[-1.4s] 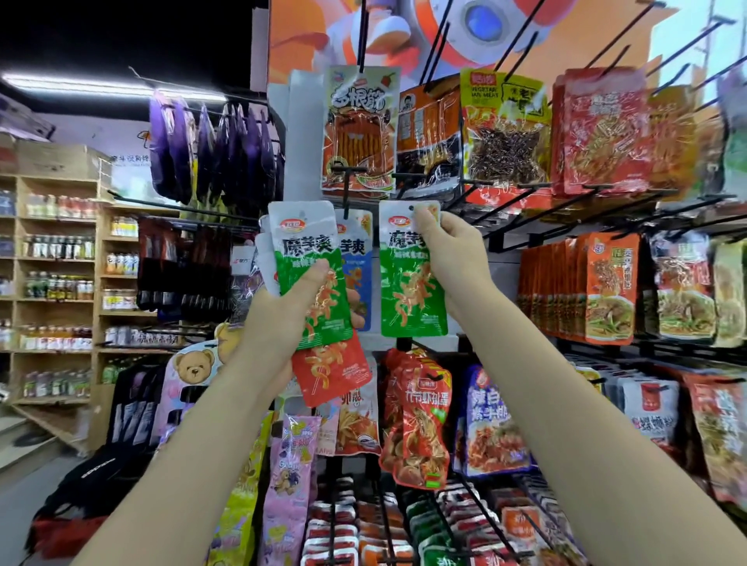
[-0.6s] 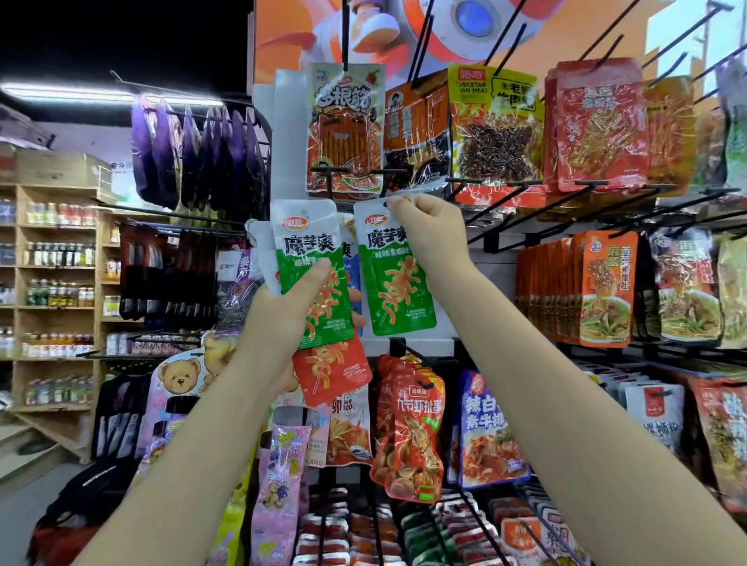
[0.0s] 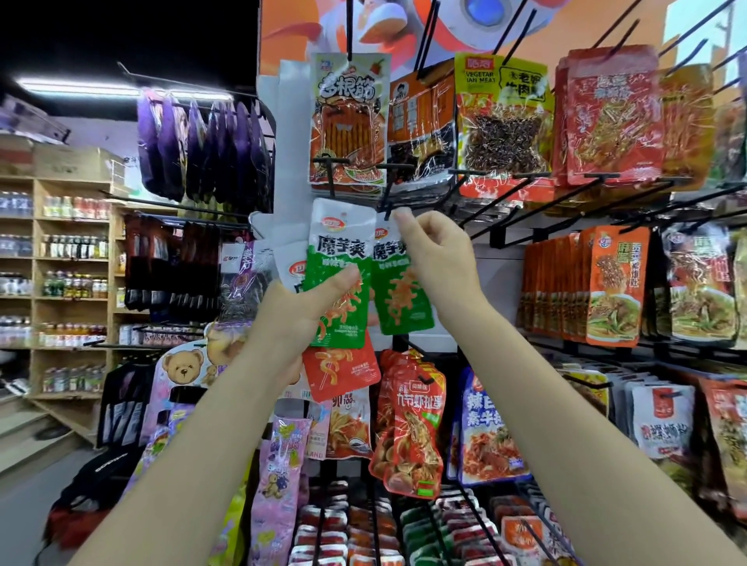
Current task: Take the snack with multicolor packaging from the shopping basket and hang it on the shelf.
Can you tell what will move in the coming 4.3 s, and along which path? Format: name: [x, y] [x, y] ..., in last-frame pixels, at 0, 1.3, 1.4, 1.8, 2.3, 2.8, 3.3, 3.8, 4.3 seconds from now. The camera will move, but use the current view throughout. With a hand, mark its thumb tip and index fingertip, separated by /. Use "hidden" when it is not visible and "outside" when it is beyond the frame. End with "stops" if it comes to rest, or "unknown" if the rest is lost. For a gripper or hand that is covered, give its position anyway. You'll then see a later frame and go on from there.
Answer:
green konjac snack packet: [403, 278] [388, 325] [388, 325] [388, 325] [388, 325] hidden hidden hidden hidden
green konjac snack packet: [340, 273] [392, 255] [391, 254] [387, 248] [390, 254] [395, 266] hidden hidden hidden
red konjac snack packet: [337, 358] [327, 322] [326, 320] [329, 324] [322, 308] [334, 307] [388, 295] [481, 281] [466, 264]
orange konjac snack packet: hidden hidden hidden hidden hidden hidden [326, 270] [386, 295] [401, 288]
left hand: [363, 273]/[354, 268] [326, 258]/[340, 271] [328, 257]/[338, 266] [329, 262]/[338, 270] [342, 261]/[336, 262] [360, 273]/[347, 264] [383, 248]/[377, 268] [404, 271]/[413, 275] [440, 278]/[430, 270]
right hand: [392, 213]/[408, 243] [386, 199]/[392, 212] [386, 199]/[391, 212] [375, 179]/[381, 221] [388, 200]/[391, 217] [389, 208]/[387, 229] [363, 274]/[379, 252] [464, 212]/[456, 246] [446, 202]/[452, 212]

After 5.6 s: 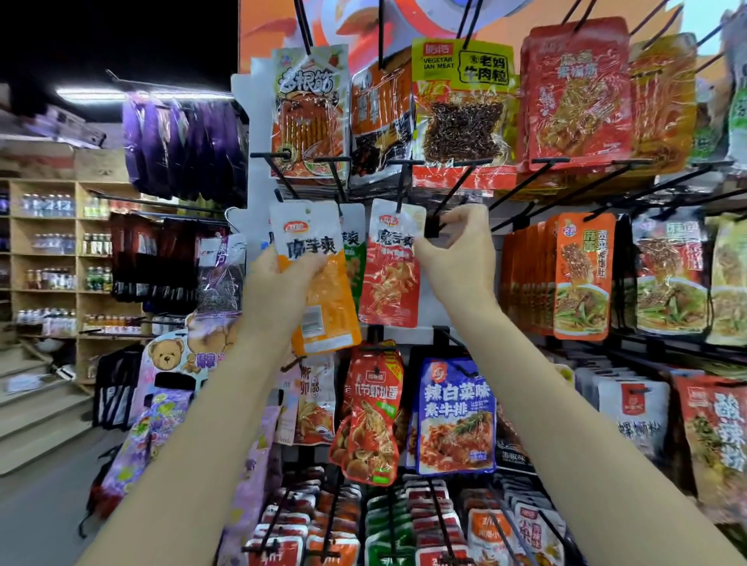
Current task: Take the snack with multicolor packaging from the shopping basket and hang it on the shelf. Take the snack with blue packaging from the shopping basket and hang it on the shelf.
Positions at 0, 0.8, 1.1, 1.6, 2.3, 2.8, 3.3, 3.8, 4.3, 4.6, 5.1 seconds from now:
red konjac snack packet: [392, 264] [396, 248] stops
orange konjac snack packet: [316, 278] [441, 268] [464, 268] [465, 260] [455, 266] [454, 260] stops
left hand: [329, 249]/[321, 253] [457, 250]/[466, 265] [472, 237]/[467, 230] [462, 195]/[465, 205] [442, 217]/[433, 226] [520, 299]/[513, 274] outside outside outside outside outside
right hand: [418, 230]/[439, 221] [489, 218]/[485, 234] [471, 204]/[467, 227] [468, 197]/[468, 203] [460, 213]/[465, 241] [547, 304]/[545, 291] outside outside outside outside outside

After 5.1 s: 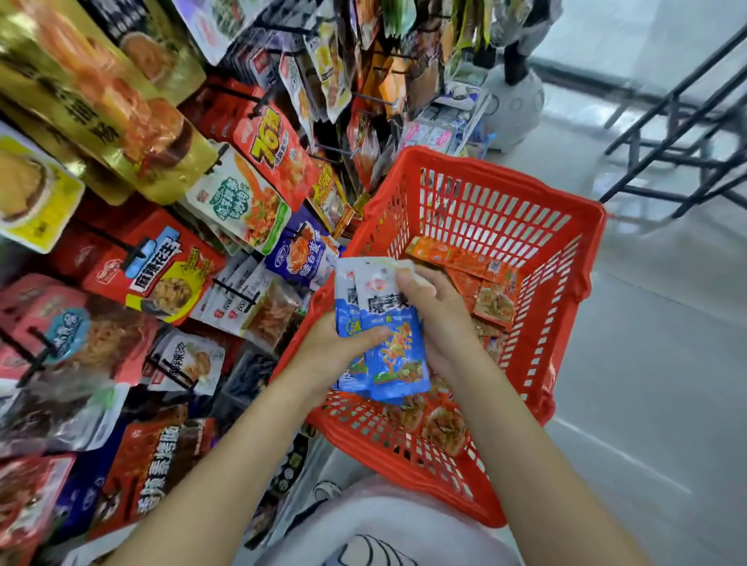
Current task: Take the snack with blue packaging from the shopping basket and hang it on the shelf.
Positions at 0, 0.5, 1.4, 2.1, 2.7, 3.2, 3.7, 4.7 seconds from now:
blue konjac snack packet: [392, 331] [350, 318] hidden hidden hidden hidden hidden hidden
blue konjac snack packet: [350, 324] [293, 320] hidden hidden hidden hidden hidden hidden
left hand: [383, 331]/[385, 312] [307, 316]/[336, 292] unknown
right hand: [390, 277]/[394, 276] [325, 316]/[329, 279] unknown

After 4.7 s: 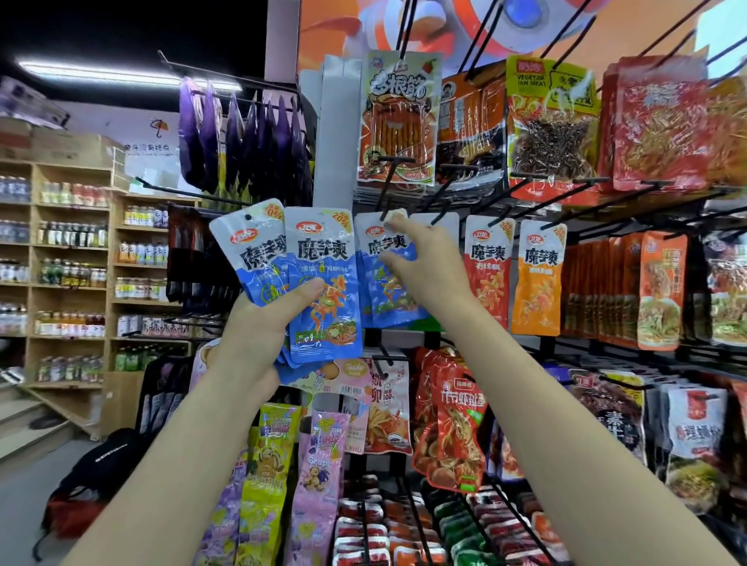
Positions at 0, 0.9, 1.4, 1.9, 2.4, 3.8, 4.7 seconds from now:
blue konjac snack packet: [391, 270] [381, 321] hidden hidden hidden hidden hidden
blue konjac snack packet: [322, 285] [393, 249] [388, 257] [379, 259] [381, 271] hidden hidden
blue konjac snack packet: [259, 266] [295, 277] [291, 283] [295, 287] [319, 286] [388, 257] [382, 258]
blue konjac snack packet: hidden [335, 254] [330, 259] [334, 262] hidden [315, 294] [316, 294]
left hand: [325, 285]/[319, 274] [323, 265]/[333, 272] [320, 273]/[332, 275] [325, 278]/[332, 278] [340, 285]/[347, 285] [317, 271]/[332, 285] [316, 273]/[326, 280]
right hand: [382, 250]/[388, 223] [394, 185]/[392, 214] [388, 196]/[386, 202] [391, 222]/[408, 188] [393, 230]/[397, 264] [386, 190]/[390, 195] [382, 225]/[395, 195]

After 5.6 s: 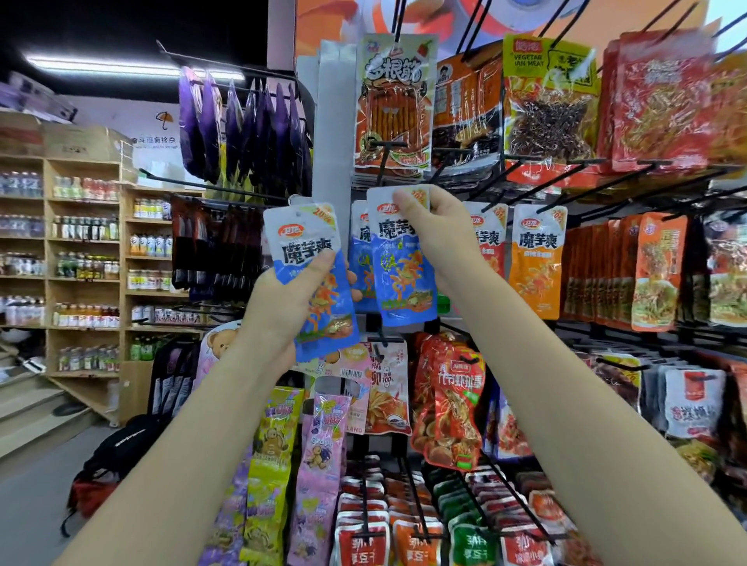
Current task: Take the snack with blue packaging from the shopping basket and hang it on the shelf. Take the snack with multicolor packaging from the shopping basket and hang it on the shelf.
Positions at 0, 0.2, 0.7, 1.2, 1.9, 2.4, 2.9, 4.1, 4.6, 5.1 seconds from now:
blue konjac snack packet: [403, 257] [392, 242] [385, 241] [385, 240] [378, 244] [376, 254] hidden hidden hidden hidden
blue konjac snack packet: [312, 281] [319, 278] [321, 281] [321, 284] [320, 286] [320, 288] [380, 255] [387, 247] [379, 256] [373, 240]
left hand: [329, 255]/[343, 272] [335, 252]/[348, 268] [338, 252]/[353, 268] [337, 253]/[350, 269] [338, 254]/[354, 270] [323, 245]/[334, 268] [370, 194]/[373, 198] [368, 204]/[364, 200] [353, 247]/[351, 252] unknown
right hand: [393, 192]/[396, 208] [385, 173]/[390, 201] [382, 175]/[385, 185] [390, 170]/[389, 191] [384, 188]/[394, 171] [380, 210]/[380, 233] [384, 197]/[387, 199] [385, 205]/[397, 183] [376, 264]/[381, 211] unknown

